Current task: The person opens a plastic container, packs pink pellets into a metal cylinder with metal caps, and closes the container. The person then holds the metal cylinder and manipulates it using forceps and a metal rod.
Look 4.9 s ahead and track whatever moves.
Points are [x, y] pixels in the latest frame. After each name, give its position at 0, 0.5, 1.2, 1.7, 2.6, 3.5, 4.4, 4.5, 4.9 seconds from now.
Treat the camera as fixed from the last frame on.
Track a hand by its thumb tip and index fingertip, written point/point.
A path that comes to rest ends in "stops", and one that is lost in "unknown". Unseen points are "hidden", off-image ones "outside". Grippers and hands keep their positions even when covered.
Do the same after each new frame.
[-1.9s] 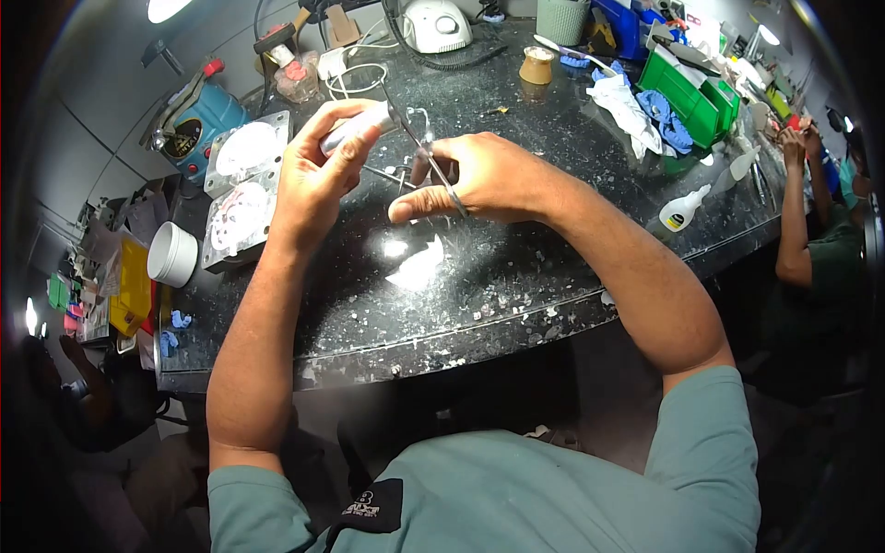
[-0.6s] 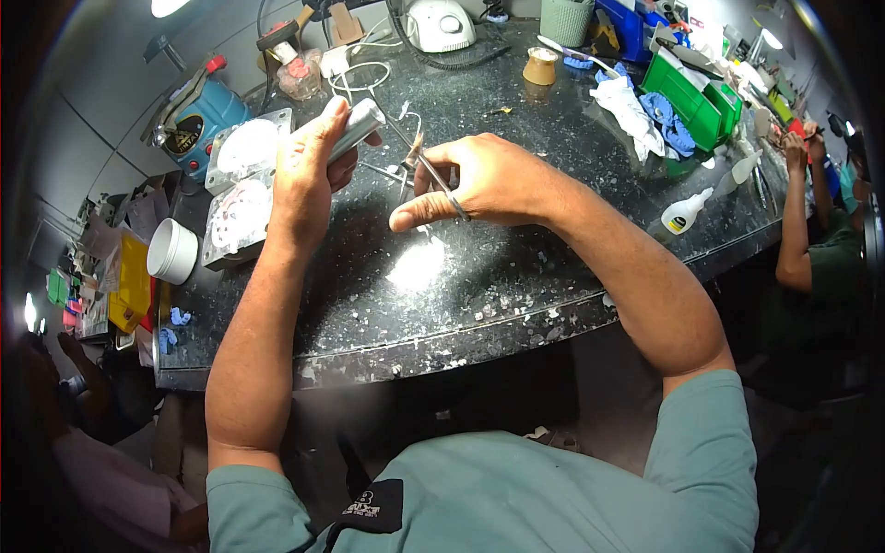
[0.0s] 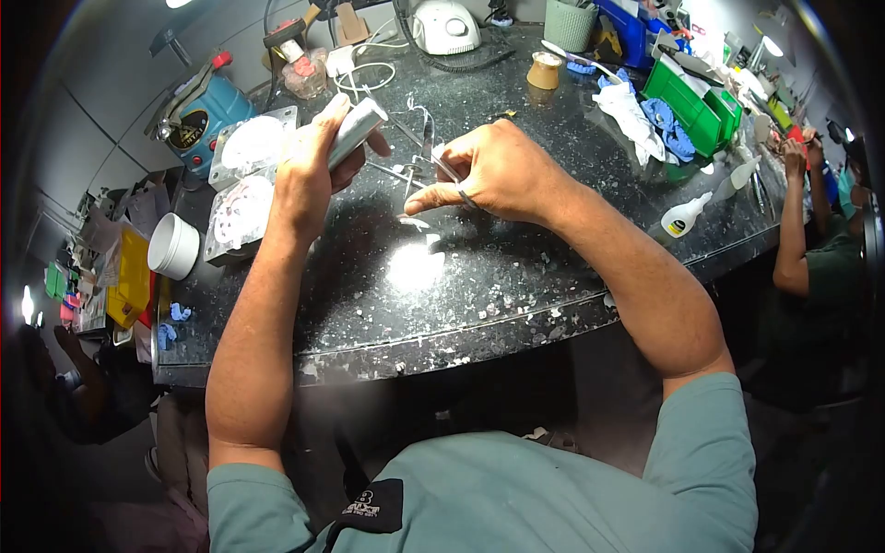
silver metal cylinder: [354, 130] [341, 116] [321, 145] [326, 142] [333, 145] [393, 191] [371, 166] [361, 161] [318, 141]
steel scissors: [426, 149] [462, 104] [483, 104] [480, 104] [478, 93] [459, 99] [447, 125] [447, 125] [440, 121]
left hand: [342, 103]/[373, 144] [321, 95]/[361, 101] [307, 116]/[327, 135] [315, 121]/[334, 144] [336, 121]/[352, 152] [421, 195]/[434, 156] [420, 155]/[415, 147] [413, 148]/[404, 143] [361, 117]/[357, 121]
right hand: [410, 218]/[465, 191] [447, 162]/[492, 156] [448, 156]/[498, 85] [445, 164]/[494, 87] [457, 147]/[495, 73] [442, 133]/[411, 118] [416, 207]/[419, 130] [415, 211]/[425, 127] [420, 209]/[450, 105]

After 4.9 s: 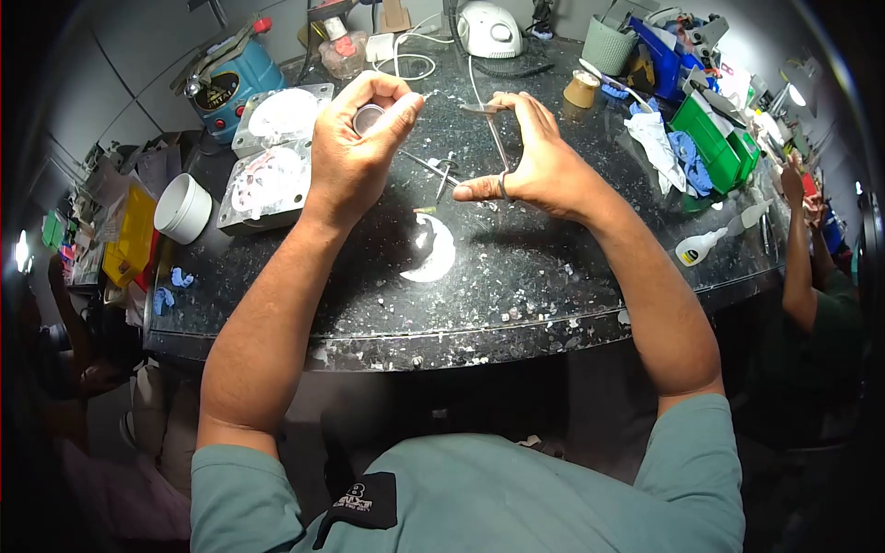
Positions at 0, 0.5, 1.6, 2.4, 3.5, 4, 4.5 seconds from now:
silver metal cylinder: [369, 120] [332, 102] [390, 120] [424, 108] [423, 98] [431, 112] [408, 105]
steel scissors: [488, 122] [516, 121] [488, 125] [488, 142] [492, 136] [486, 139] [486, 142]
left hand: [417, 104]/[411, 107] [366, 88]/[365, 95] [369, 99]/[398, 94] [447, 122]/[445, 89] [436, 110]/[434, 84] [439, 117]/[441, 100] [396, 83]/[435, 104]
right hand: [459, 205]/[497, 108] [474, 195]/[492, 111] [459, 185]/[478, 157] [463, 207]/[466, 162] [468, 197]/[519, 181] [461, 217]/[500, 178] [463, 201]/[513, 188]

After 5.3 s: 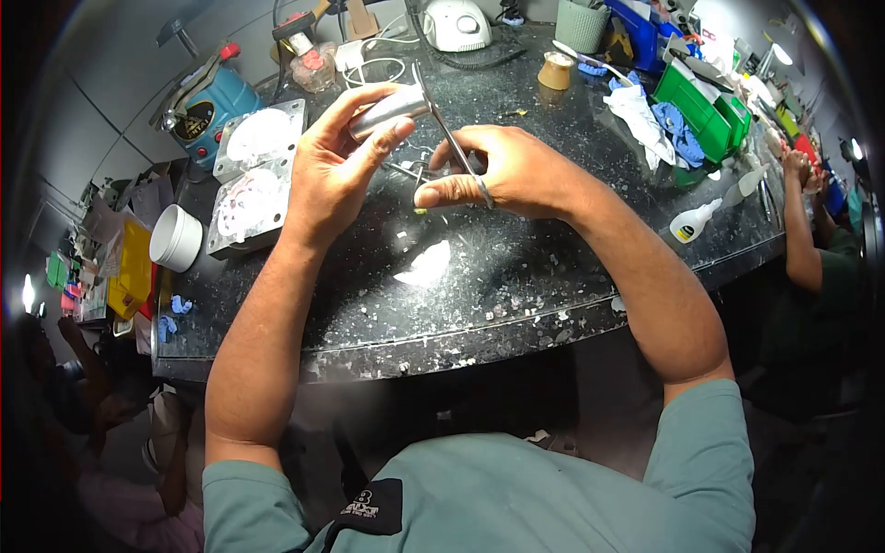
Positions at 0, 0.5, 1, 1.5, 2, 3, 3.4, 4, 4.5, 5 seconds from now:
silver metal cylinder: [387, 111] [371, 103] [354, 107] [374, 110] [370, 112] [379, 126] [358, 122] [374, 103] [390, 115] [369, 106]
left hand: [407, 130]/[399, 94] [377, 106]/[392, 95] [382, 110]/[367, 75] [400, 127]/[388, 89] [389, 119]/[390, 94] [382, 114]/[399, 120] [338, 92]/[378, 133] [392, 120]/[382, 81] [409, 133]/[400, 93] [382, 110]/[386, 95]
right hand: [417, 212]/[458, 180] [425, 197]/[482, 176] [422, 207]/[483, 187] [420, 223]/[459, 182] [419, 214]/[471, 186] [420, 228]/[464, 183] [418, 217]/[472, 192] [409, 209]/[454, 190] [416, 216]/[468, 185] [416, 202]/[475, 187]

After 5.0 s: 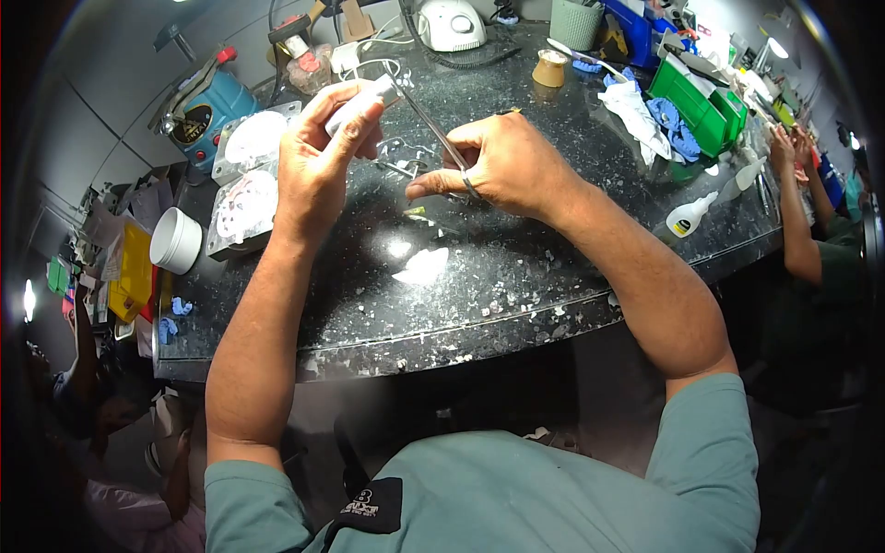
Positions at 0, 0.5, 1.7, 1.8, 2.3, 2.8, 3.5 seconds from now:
silver metal cylinder: [362, 106] [355, 106] [366, 117] [366, 119] [336, 131] [331, 139] [330, 145]
steel scissors: [437, 133] [430, 140] [433, 130] [440, 113] [439, 124] [434, 126] [430, 131]
left hand: [375, 110]/[379, 96] [345, 94]/[365, 101] [343, 98]/[386, 108] [334, 100]/[385, 102] [298, 99]/[351, 126] [302, 107]/[339, 128] [325, 112]/[336, 135]
right hand: [411, 200]/[469, 184] [409, 205]/[465, 196] [413, 195]/[462, 185] [420, 175]/[467, 177] [421, 183]/[464, 182] [414, 186]/[466, 184] [413, 196]/[467, 187]

